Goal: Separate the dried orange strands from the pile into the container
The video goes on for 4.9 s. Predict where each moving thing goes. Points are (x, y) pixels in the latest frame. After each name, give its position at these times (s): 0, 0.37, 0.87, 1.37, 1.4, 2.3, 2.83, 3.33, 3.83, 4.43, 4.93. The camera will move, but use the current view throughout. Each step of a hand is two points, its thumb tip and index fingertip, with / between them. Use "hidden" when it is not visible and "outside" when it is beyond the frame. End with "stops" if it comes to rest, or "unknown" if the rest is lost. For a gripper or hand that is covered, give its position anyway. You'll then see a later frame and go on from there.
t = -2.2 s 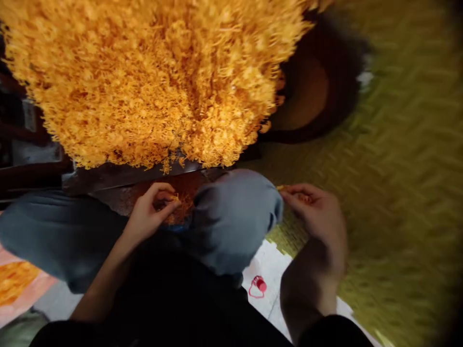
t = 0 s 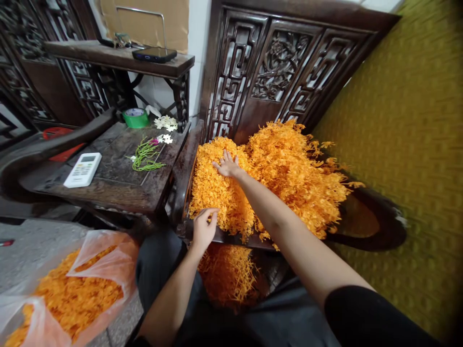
small orange sprig: hidden hidden hidden hidden hidden hidden hidden hidden (340, 184) (362, 178) (374, 155)
left hand: (215, 213)/(220, 211) (214, 212)/(218, 210) (213, 213)/(217, 211) (213, 210)/(216, 209) (213, 211)/(217, 209) (288, 226)/(297, 227) (330, 212)/(311, 181) (325, 217)/(306, 187) (322, 217)/(306, 186) stops
right hand: (212, 162)/(220, 157) (236, 145)/(236, 140) (201, 166)/(209, 154) (218, 145)/(216, 143) (222, 142)/(219, 141) (349, 153)/(338, 156) (324, 195)/(325, 184) (356, 179)/(346, 173) (322, 193)/(323, 183) (380, 165)/(383, 154) (404, 133)/(405, 126)

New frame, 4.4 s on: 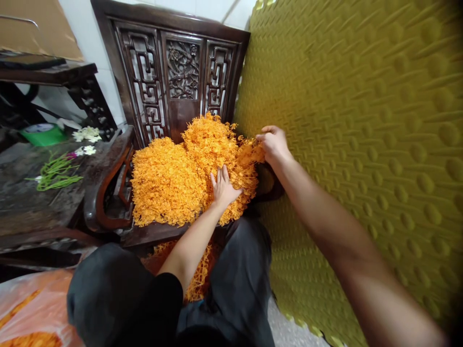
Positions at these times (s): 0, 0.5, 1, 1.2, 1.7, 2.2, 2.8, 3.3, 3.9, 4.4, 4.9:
small orange sprig: (252, 150) (253, 132) (249, 134) (246, 136) (203, 179) (185, 166) (188, 172) (191, 173) (197, 169) (196, 169) hidden
left hand: (242, 188)/(225, 164) (242, 186)/(226, 166) (243, 192)/(228, 175) (229, 187)/(224, 181) (196, 181)/(196, 175) (179, 161)/(174, 166) (192, 171)/(185, 174) (190, 176)/(186, 182) (172, 156)/(170, 153) (197, 178)/(191, 188) (173, 158)/(169, 150)
right hand: (255, 138)/(257, 131) (259, 114)/(260, 109) unknown

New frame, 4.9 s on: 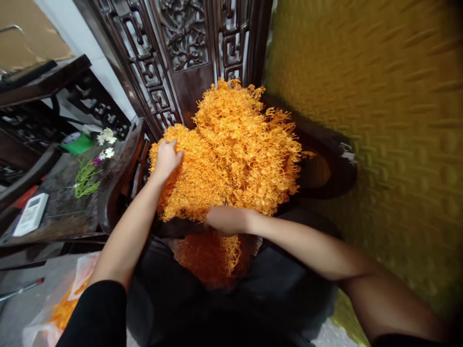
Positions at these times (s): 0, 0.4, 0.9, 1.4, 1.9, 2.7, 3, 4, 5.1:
branched orange sprig: hidden hidden hidden hidden hidden hidden (286, 199) (364, 256) hidden
left hand: (183, 152)/(179, 142) (264, 151)/(267, 144) (274, 110)/(268, 122) (285, 101)/(277, 117) (260, 147)/(250, 137) (270, 167)/(267, 174) (286, 178)/(280, 182) (287, 218)/(301, 180) (293, 186)/(306, 185)
right hand: (215, 226)/(209, 232) (289, 167)/(288, 168) (248, 160)/(251, 150) (263, 158)/(271, 152) (291, 145)/(282, 147) (272, 205)/(282, 190) (284, 203)/(284, 202) (403, 293)/(389, 272) (278, 206)/(278, 202)

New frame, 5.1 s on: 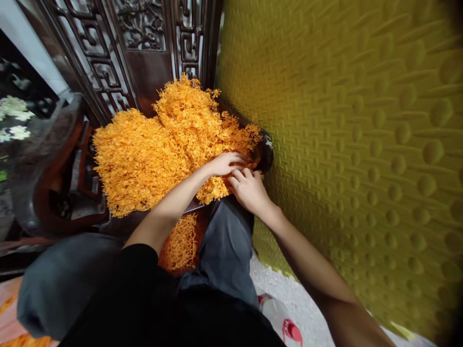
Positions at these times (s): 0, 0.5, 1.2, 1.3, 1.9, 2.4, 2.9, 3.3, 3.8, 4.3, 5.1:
branched orange sprig: hidden hidden hidden hidden (268, 214) (325, 247) (202, 220) (146, 197) (152, 182) (150, 183) (181, 189)
left hand: (239, 168)/(247, 166) (238, 166)/(246, 165) (241, 168)/(245, 165) (245, 172)/(247, 164) (241, 171)/(245, 162) (236, 156)/(242, 155) (183, 189)/(184, 158) (144, 193)/(146, 188) (137, 173)/(136, 168) (144, 183)/(132, 173) (135, 152)/(123, 149)
right hand: (230, 182)/(230, 180) (234, 177)/(233, 175) (228, 186)/(230, 186) (229, 190)/(233, 191) (270, 239)/(275, 253) (376, 267)/(349, 271) (187, 190)/(186, 196) (129, 198)/(144, 187) (144, 170)/(148, 179) (141, 176)/(140, 181) (164, 185)/(176, 197)

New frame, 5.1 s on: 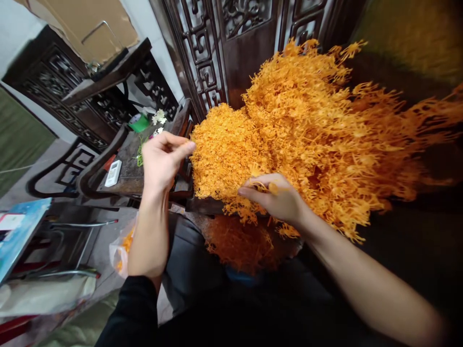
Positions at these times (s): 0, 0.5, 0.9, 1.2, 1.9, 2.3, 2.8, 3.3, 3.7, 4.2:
branched orange sprig: (252, 196) (247, 205) (242, 193) (239, 196) (265, 173) (252, 184) (246, 223) (229, 220) (242, 193) (238, 194)
left hand: (212, 153)/(204, 148) (219, 156)/(217, 157) (225, 202)/(223, 201) (229, 195)/(226, 194) (221, 142)/(220, 147) (244, 152)/(248, 147) (241, 186)/(244, 185) (212, 143)/(214, 137) (240, 189)/(244, 173) (227, 183)/(235, 184)
right hand: (234, 187)/(244, 201) (233, 202)/(238, 208) (237, 187)/(240, 195) (233, 186)/(241, 195) (248, 163)/(253, 165) (236, 176)/(241, 184) (228, 217)/(230, 215) (222, 202)/(226, 208) (244, 158)/(239, 173) (235, 173)/(253, 190)

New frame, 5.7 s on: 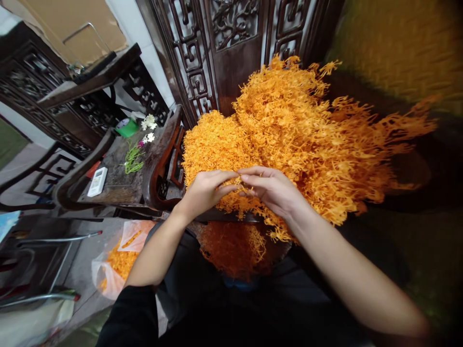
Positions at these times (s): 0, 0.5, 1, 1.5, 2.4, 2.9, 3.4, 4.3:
branched orange sprig: (239, 191) (241, 191) (242, 190) (249, 183) (241, 188) (243, 192) (244, 188) (246, 179)
left hand: (238, 189)/(241, 176) (236, 191)/(241, 180) (237, 193)/(237, 192) (206, 147)/(208, 145) (239, 182)/(236, 182) (207, 159)/(204, 158) (231, 202)/(233, 182) (236, 153)/(250, 164)
right hand: (240, 178)/(240, 173) (238, 180)/(238, 173) (237, 176)/(236, 176) (243, 165)/(245, 165) (236, 177)/(237, 176) (237, 178)/(243, 182) (255, 168)/(254, 172) (251, 165)/(257, 166)

